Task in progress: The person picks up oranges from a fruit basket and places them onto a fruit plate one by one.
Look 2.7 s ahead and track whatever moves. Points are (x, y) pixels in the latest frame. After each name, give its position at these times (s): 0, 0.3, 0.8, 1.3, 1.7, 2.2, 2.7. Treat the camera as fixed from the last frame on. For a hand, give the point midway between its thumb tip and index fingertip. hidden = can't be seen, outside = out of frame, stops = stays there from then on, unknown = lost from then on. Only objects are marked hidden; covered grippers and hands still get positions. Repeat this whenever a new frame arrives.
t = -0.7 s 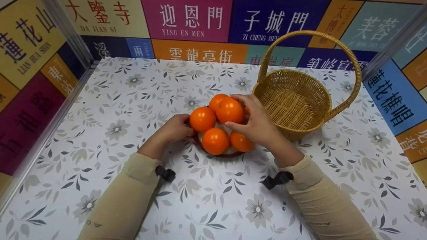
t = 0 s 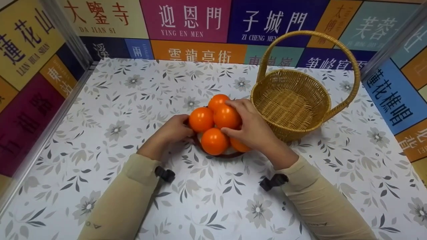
left hand: (200, 126) (200, 126) (201, 126) (200, 126) (200, 126) (198, 125) (188, 108)
right hand: (228, 113) (227, 113) (227, 112) (228, 112) (234, 111) (266, 114) (310, 121)

